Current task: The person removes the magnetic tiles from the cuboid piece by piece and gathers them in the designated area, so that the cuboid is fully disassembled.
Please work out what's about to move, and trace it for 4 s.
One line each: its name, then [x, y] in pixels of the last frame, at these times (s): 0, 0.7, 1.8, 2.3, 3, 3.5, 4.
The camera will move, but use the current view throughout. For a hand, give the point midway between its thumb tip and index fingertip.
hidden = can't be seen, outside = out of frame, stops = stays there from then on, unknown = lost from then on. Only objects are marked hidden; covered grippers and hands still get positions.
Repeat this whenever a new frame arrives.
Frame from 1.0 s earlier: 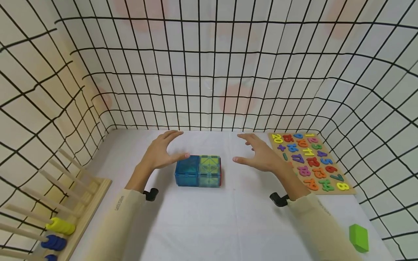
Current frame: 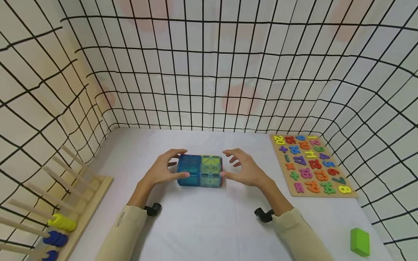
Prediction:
magnetic tile cuboid: [199, 171] [200, 171] [189, 169] stops
light blue square tile: [211, 165] [211, 165] [200, 163] [200, 164] [208, 157] [222, 145] [222, 146]
light blue square tile: [210, 181] [210, 181] [199, 179] stops
left hand: [191, 162] [189, 163] [178, 162] stops
right hand: [224, 163] [216, 165] [204, 164] [204, 164] [212, 159] [227, 147] [227, 146]

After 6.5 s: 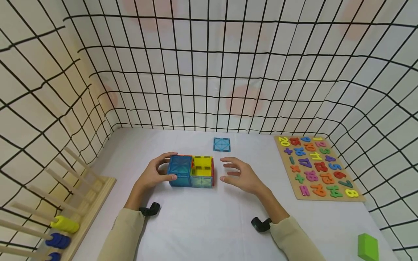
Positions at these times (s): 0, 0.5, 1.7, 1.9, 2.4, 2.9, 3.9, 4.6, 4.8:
red square tile: [213, 172] [213, 172] [214, 173] [216, 173] [217, 172] [219, 167] [245, 144] [241, 145] [241, 145]
right hand: [224, 168] [220, 170] [215, 174] [216, 174] [217, 172] [219, 168] [245, 145] [242, 147] [241, 147]

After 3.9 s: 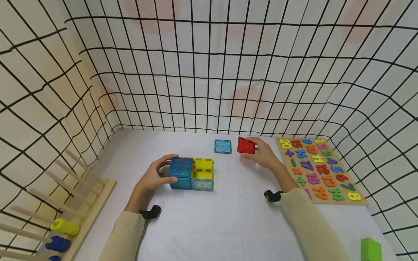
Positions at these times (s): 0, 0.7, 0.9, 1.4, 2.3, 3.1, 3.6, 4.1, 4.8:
right hand: [247, 147] [243, 149] [243, 149] [243, 148] [223, 171] [211, 177] [205, 179] [199, 181] [203, 180]

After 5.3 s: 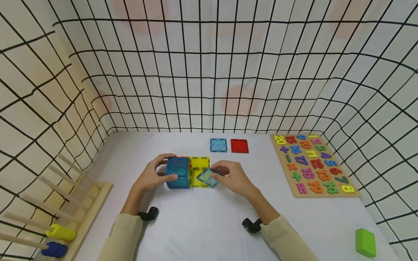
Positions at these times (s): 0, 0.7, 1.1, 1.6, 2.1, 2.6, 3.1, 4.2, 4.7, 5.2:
light blue square tile: [208, 178] [243, 153] [260, 145] [263, 143] [260, 146] stops
right hand: [214, 172] [251, 151] [268, 142] [272, 140] [270, 147] [269, 147] [257, 148] [217, 161] [209, 164] [206, 162]

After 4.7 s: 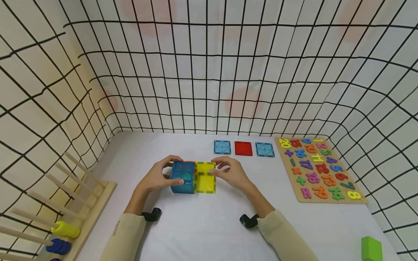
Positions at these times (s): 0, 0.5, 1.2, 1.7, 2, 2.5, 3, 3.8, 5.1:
magnetic tile cuboid: [188, 177] [188, 177] [188, 178] [188, 177] [188, 177] [185, 177] [182, 177] [174, 176] [173, 176]
yellow square tile: [206, 167] [206, 167] [206, 167] [206, 167] [206, 167] [209, 167] [215, 162] [224, 164] [222, 166]
yellow square tile: [206, 183] [206, 183] [206, 183] [206, 183] [206, 183] [206, 183] [205, 183] [196, 182] [195, 182]
left hand: [186, 170] [187, 170] [187, 170] [187, 170] [187, 170] [187, 170] [185, 170] [176, 169] [176, 169]
right hand: [213, 166] [209, 164] [204, 164] [204, 164] [205, 164] [211, 162] [219, 156] [231, 157] [230, 160]

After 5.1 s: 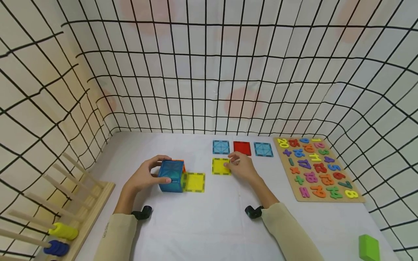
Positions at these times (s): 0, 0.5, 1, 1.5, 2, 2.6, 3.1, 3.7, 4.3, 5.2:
yellow square tile: [195, 182] [195, 184] [196, 184] [195, 184] [196, 184] [194, 184] [193, 184] [194, 186] [207, 180] [242, 165]
right hand: [229, 160] [218, 169] [205, 179] [199, 182] [195, 182] [193, 184] [193, 184] [194, 187] [205, 181] [241, 165]

